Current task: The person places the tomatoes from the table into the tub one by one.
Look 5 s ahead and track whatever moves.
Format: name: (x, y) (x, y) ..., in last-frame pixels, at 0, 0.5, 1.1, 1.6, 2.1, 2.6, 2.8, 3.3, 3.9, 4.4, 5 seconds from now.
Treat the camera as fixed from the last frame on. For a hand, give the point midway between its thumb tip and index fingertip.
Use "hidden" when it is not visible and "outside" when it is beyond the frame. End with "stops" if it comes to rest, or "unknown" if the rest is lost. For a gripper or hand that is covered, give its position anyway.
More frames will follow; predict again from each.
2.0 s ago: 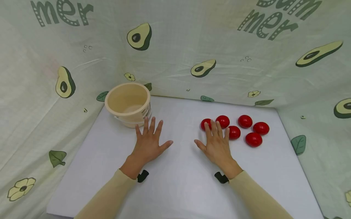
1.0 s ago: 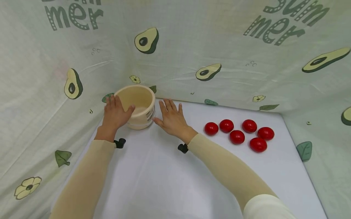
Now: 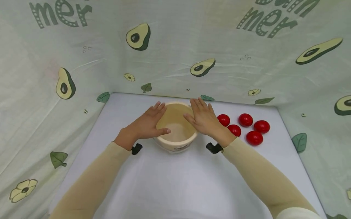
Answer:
red tomato: (209, 123) (209, 123) (209, 123) (209, 123) (209, 113) (186, 113) (180, 119) (177, 122) (174, 123) (176, 126) (186, 137)
right hand: (188, 107) (195, 116) (217, 114) (212, 125) (214, 116) (190, 115) (183, 120) (179, 124) (177, 125) (177, 127) (194, 108)

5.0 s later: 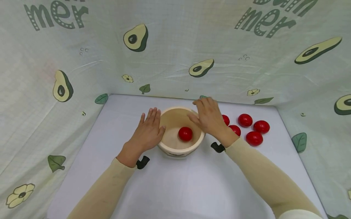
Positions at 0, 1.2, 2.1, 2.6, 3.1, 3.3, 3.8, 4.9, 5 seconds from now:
red tomato: (224, 120) (217, 119) (204, 103) (179, 118) (179, 122) (179, 125) (170, 133) stops
right hand: (192, 109) (223, 121) (210, 105) (184, 120) (182, 123) (182, 124) (185, 117) (239, 133) (239, 134)

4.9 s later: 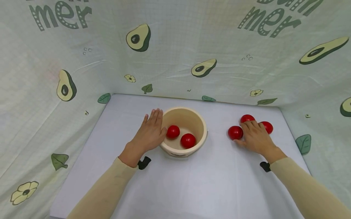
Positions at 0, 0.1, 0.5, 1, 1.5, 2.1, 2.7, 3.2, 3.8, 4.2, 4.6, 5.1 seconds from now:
red tomato: (235, 133) (235, 133) (233, 129) (226, 122) (213, 106) (182, 119) (183, 120) (181, 130) stops
right hand: (242, 134) (241, 135) (239, 131) (232, 123) (218, 108) (185, 120) (186, 121) (185, 120) (194, 115) (221, 118) (251, 133) (262, 142)

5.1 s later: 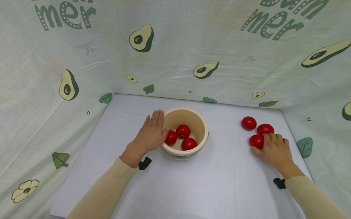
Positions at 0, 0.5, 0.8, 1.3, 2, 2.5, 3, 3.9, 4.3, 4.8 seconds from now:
red tomato: (257, 141) (247, 135) (235, 127) (214, 112) (185, 124) (184, 125) (178, 145) stops
right hand: (263, 145) (253, 137) (241, 129) (218, 112) (187, 125) (186, 125) (186, 124) (217, 110) (240, 114) (254, 124)

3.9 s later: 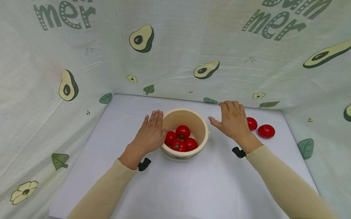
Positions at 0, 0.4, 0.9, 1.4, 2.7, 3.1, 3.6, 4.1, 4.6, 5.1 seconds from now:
red tomato: (251, 123) (249, 123) (248, 123) (246, 123) (216, 108) (194, 116) (189, 122) (190, 122) (192, 132) (192, 132)
right hand: (218, 111) (241, 115) (255, 124) (253, 126) (221, 110) (199, 116) (193, 124) (194, 124) (193, 123) (200, 118)

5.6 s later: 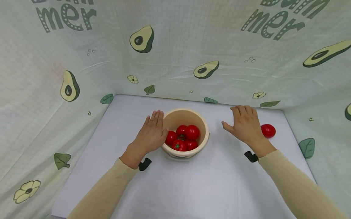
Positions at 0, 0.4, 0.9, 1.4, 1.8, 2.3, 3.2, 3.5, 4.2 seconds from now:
red tomato: (268, 131) (268, 131) (268, 131) (266, 130) (264, 131) (255, 126) (215, 108) (196, 115) (182, 128)
right hand: (231, 116) (257, 125) (273, 132) (274, 135) (272, 135) (262, 129) (220, 109) (202, 115) (186, 129)

